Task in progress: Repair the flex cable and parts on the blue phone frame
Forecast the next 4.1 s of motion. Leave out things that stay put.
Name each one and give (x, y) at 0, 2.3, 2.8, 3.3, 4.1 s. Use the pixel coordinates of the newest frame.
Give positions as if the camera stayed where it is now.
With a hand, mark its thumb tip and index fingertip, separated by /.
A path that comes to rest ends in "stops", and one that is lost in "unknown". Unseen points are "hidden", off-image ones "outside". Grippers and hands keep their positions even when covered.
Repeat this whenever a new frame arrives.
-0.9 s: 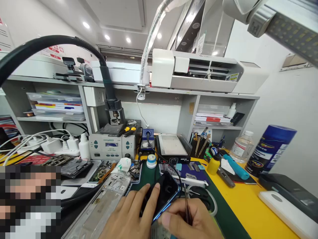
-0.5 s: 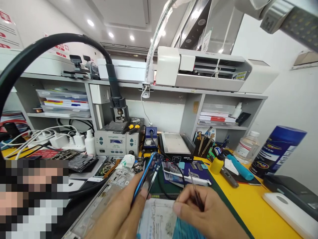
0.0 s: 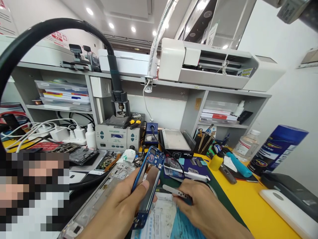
blue phone frame with flex cable: (148, 186) (165, 194) (178, 198) stops
metal tweezers: (176, 193) (187, 181) (196, 176) (195, 176) (193, 176)
right hand: (177, 196)/(179, 206) (173, 187)/(179, 202) (180, 180)/(193, 194) (180, 181)/(193, 194) (177, 182)/(193, 193)

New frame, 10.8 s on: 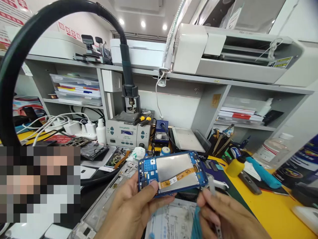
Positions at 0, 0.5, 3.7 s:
blue phone frame with flex cable: (172, 173) (183, 183) (180, 193)
left hand: (161, 175)/(156, 160) (170, 186)/(161, 164) (178, 194)/(179, 178)

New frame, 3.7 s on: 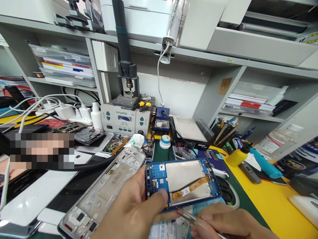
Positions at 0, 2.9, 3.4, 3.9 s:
blue phone frame with flex cable: (183, 183) (183, 186) (182, 181) (176, 158)
left hand: (181, 185)/(181, 167) (180, 190)/(181, 164) (178, 184)/(173, 157) (168, 167)/(160, 143)

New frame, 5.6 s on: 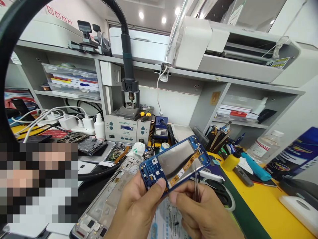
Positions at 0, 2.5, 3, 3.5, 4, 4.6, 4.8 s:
blue phone frame with flex cable: (174, 165) (176, 174) (175, 175) (172, 169) (179, 173) (183, 168) (183, 168)
metal tweezers: (197, 187) hidden hidden (260, 187) (226, 173) (225, 170) (225, 170)
left hand: (168, 172)/(159, 153) (168, 177)/(173, 161) (168, 175)/(172, 160) (163, 170)/(170, 161) (168, 172)/(175, 163) (161, 160)/(157, 148) (163, 178)/(159, 147)

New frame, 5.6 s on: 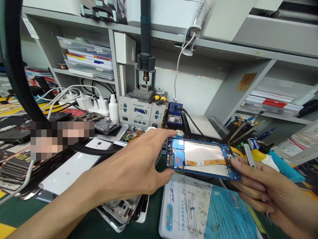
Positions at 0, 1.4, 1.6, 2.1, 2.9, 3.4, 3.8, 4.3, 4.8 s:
blue phone frame with flex cable: (201, 159) (204, 177) (207, 179) (207, 184) (213, 195) (215, 196) (231, 202) (237, 209) (220, 193)
metal tweezers: (252, 163) (236, 163) (237, 164) (238, 167) (240, 177) (243, 174) (263, 167) (244, 171) (245, 171)
left hand: (174, 169)/(178, 133) (174, 182)/(177, 153) (177, 186)/(179, 154) (175, 190)/(171, 192) (171, 192)/(166, 202) (167, 196)/(171, 202) (188, 191)/(191, 189) (193, 184)/(210, 167) (203, 178)/(206, 163)
right hand: (232, 158)/(243, 175) (220, 168)/(220, 172) (222, 171)/(223, 175) (225, 174)/(226, 180) (233, 187)/(231, 190) (232, 177)/(228, 180) (241, 170)/(231, 173) (217, 182)/(212, 191) (209, 183)/(213, 189)

